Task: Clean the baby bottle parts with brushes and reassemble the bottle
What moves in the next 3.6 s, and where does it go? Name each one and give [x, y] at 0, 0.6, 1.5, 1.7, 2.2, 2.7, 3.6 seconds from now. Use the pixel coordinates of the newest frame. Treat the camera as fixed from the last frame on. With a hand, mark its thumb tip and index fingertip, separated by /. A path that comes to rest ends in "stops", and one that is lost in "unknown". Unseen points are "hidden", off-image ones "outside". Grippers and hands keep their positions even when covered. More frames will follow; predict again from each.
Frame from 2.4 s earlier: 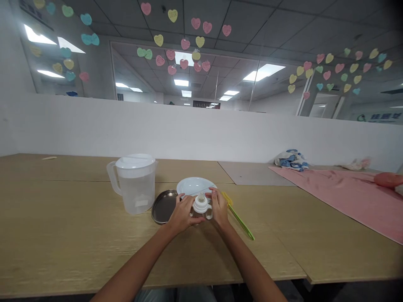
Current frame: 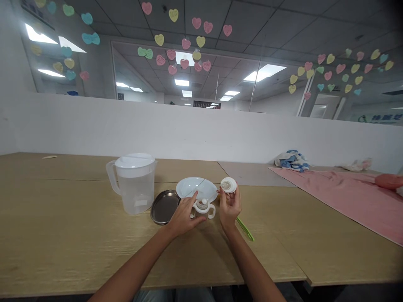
white bottle collar with nipple: [229, 185] [231, 180] [212, 185] [210, 187] [210, 186] [215, 186] [213, 183]
left hand: [206, 219]/[199, 191] [206, 219]/[199, 192] [207, 219]/[200, 192] [206, 220]/[201, 192] [195, 202]/[193, 187] [209, 188]/[212, 183] [209, 179]/[211, 179]
right hand: [222, 191]/[233, 182] [225, 184]/[228, 182] [209, 191]/[213, 181] [208, 191]/[210, 184] [209, 189]/[208, 187] [212, 191]/[214, 180] [211, 189]/[213, 178]

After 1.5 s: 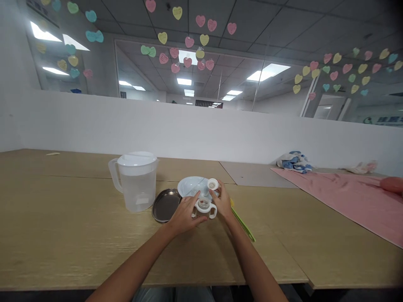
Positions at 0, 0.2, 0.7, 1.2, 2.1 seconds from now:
left hand: [207, 219]/[201, 192] [207, 219]/[202, 192] [196, 202]/[194, 186] [210, 188]/[213, 183] [210, 179]/[212, 178]

